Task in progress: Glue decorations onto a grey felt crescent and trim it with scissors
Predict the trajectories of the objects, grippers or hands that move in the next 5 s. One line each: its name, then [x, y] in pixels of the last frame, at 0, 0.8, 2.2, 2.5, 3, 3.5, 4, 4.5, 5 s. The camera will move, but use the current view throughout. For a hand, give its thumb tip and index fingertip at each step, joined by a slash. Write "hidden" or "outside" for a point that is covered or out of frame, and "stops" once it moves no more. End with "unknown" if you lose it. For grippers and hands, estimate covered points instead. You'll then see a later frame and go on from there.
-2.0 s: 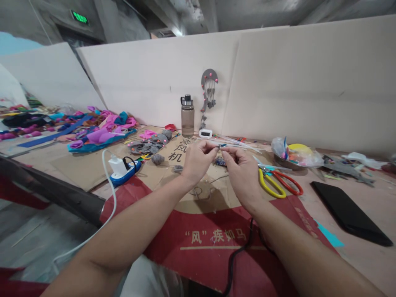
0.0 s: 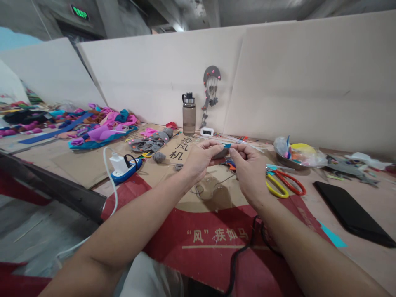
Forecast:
grey felt crescent with teal decoration and string: [222, 153] [225, 152] [224, 158] [223, 158] [200, 136] [184, 126] [219, 146] [223, 159] [222, 158]
left hand: [226, 146]/[220, 148] [229, 147]/[223, 149] [225, 146]/[220, 147] [224, 144]/[219, 147] [191, 126]/[190, 127] [171, 119]/[170, 121] [218, 139]/[214, 141] [225, 146]/[223, 148] unknown
right hand: [230, 149]/[229, 150] [230, 149]/[230, 151] [230, 149]/[229, 149] [229, 151]/[231, 145] [215, 159]/[215, 164] [193, 204]/[201, 216] [226, 149]/[229, 144] [232, 150]/[233, 143] [231, 151]/[228, 148]

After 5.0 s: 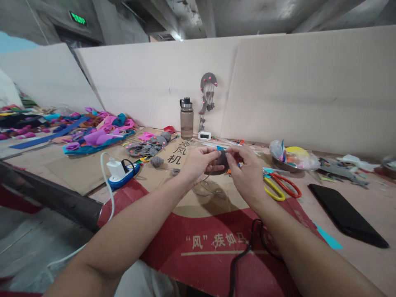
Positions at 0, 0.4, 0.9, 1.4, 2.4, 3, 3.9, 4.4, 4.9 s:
grey felt crescent with teal decoration and string: [220, 163] [222, 160] [225, 159] [224, 159] [225, 159] [221, 153] [209, 145] [205, 145] [203, 148]
blue hot glue gun: [233, 172] [233, 172] [233, 172] [233, 172] [233, 172] [233, 172] [233, 172] [240, 157] [249, 138]
right hand: [228, 155]/[225, 153] [227, 154]/[226, 155] [227, 153]/[230, 158] [227, 153]/[228, 159] [228, 152]/[229, 158] [221, 154]/[228, 155] [242, 148]/[242, 155] unknown

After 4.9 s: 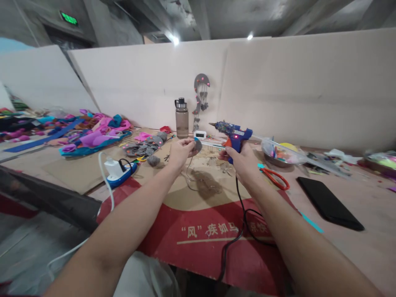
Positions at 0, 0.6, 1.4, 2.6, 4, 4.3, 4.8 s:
grey felt crescent with teal decoration and string: [196, 146] [196, 145] [196, 144] [196, 144] [207, 147] [210, 149] [213, 154]
blue hot glue gun: [234, 134] [215, 144] [214, 144] [216, 144] [221, 163] stops
left hand: [198, 141]/[194, 143] [195, 142]/[195, 142] [195, 142]/[195, 142] [195, 141]/[195, 142] [207, 146]/[206, 146] [206, 150]/[210, 148] [214, 151]/[213, 151]
right hand: [226, 146]/[230, 143] [211, 154]/[214, 150] [212, 155]/[215, 153] [212, 155]/[216, 153] [222, 158]/[228, 159] [209, 152]/[216, 151] [214, 151]/[217, 155]

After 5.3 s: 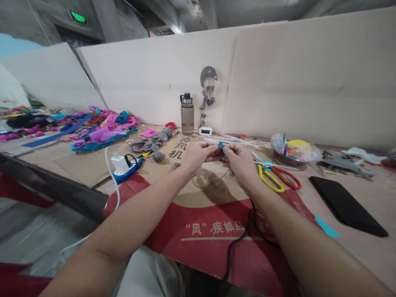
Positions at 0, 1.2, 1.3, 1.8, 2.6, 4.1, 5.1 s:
left hand: [222, 146]/[219, 148] [221, 146]/[220, 148] [222, 147]/[221, 148] [221, 145]/[218, 146] [221, 145]/[215, 146] [225, 161]/[221, 152] [222, 144]/[219, 146]
right hand: [223, 148]/[224, 152] [226, 145]/[228, 150] [224, 144]/[228, 150] [223, 147]/[230, 151] [220, 147]/[226, 154] [226, 149]/[226, 151] [225, 148]/[220, 144]

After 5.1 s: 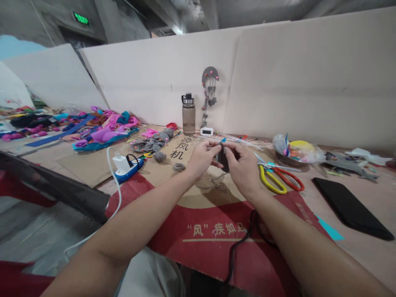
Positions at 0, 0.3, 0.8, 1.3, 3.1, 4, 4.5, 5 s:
grey felt crescent with teal decoration and string: [223, 157] [218, 154] [207, 143] [204, 138] [200, 134] [200, 134] [200, 134] [212, 142]
blue hot glue gun: [230, 164] [230, 164] [230, 164] hidden hidden [224, 139] [235, 145] hidden
left hand: [224, 145]/[221, 147] [219, 143]/[217, 144] [203, 133]/[203, 135] [202, 130]/[201, 133] [202, 131]/[202, 132] [202, 131]/[202, 133] [199, 129]/[199, 132] [212, 139]/[214, 139]
right hand: [227, 148]/[222, 145] [225, 151]/[217, 146] [234, 145]/[235, 148] unknown

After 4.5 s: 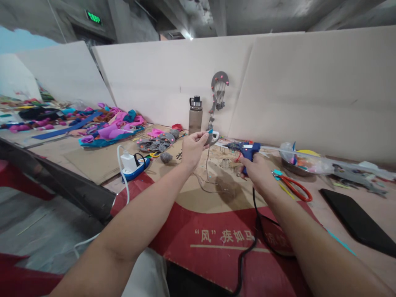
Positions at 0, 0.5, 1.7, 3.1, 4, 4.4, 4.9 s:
grey felt crescent with teal decoration and string: [210, 138] [222, 146] [226, 153] [229, 154] [233, 156] [228, 165] [227, 165]
blue hot glue gun: [246, 151] hidden hidden [243, 170] [243, 170] hidden hidden
left hand: [210, 133]/[209, 135] [223, 144]/[224, 143] [230, 146]/[226, 148] [233, 149]/[228, 150] [233, 152]/[231, 148] [233, 149]/[228, 147] [231, 155]/[225, 150]
right hand: [238, 156]/[239, 158] [226, 154]/[235, 150] [234, 153]/[233, 152] unknown

